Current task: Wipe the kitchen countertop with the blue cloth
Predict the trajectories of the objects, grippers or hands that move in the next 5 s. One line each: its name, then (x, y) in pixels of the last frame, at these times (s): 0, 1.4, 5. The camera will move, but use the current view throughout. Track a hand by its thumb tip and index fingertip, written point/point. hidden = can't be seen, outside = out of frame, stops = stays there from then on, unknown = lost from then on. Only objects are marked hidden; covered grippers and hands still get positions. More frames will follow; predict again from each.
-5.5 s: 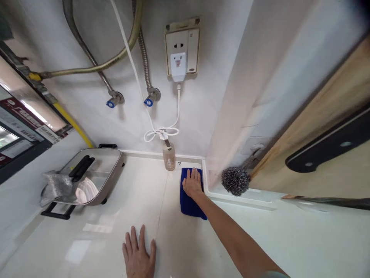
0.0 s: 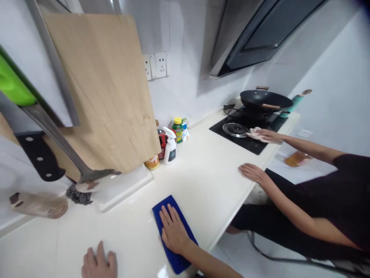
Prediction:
blue cloth: (174, 232) outside (105, 254)
right hand: (164, 230)/(161, 210) outside/(133, 259) (97, 255)/(84, 244)

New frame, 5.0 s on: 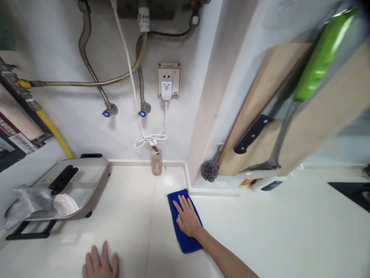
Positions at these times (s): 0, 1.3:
blue cloth: (186, 221) (195, 270)
right hand: (178, 217)/(173, 201) (199, 251)/(197, 230)

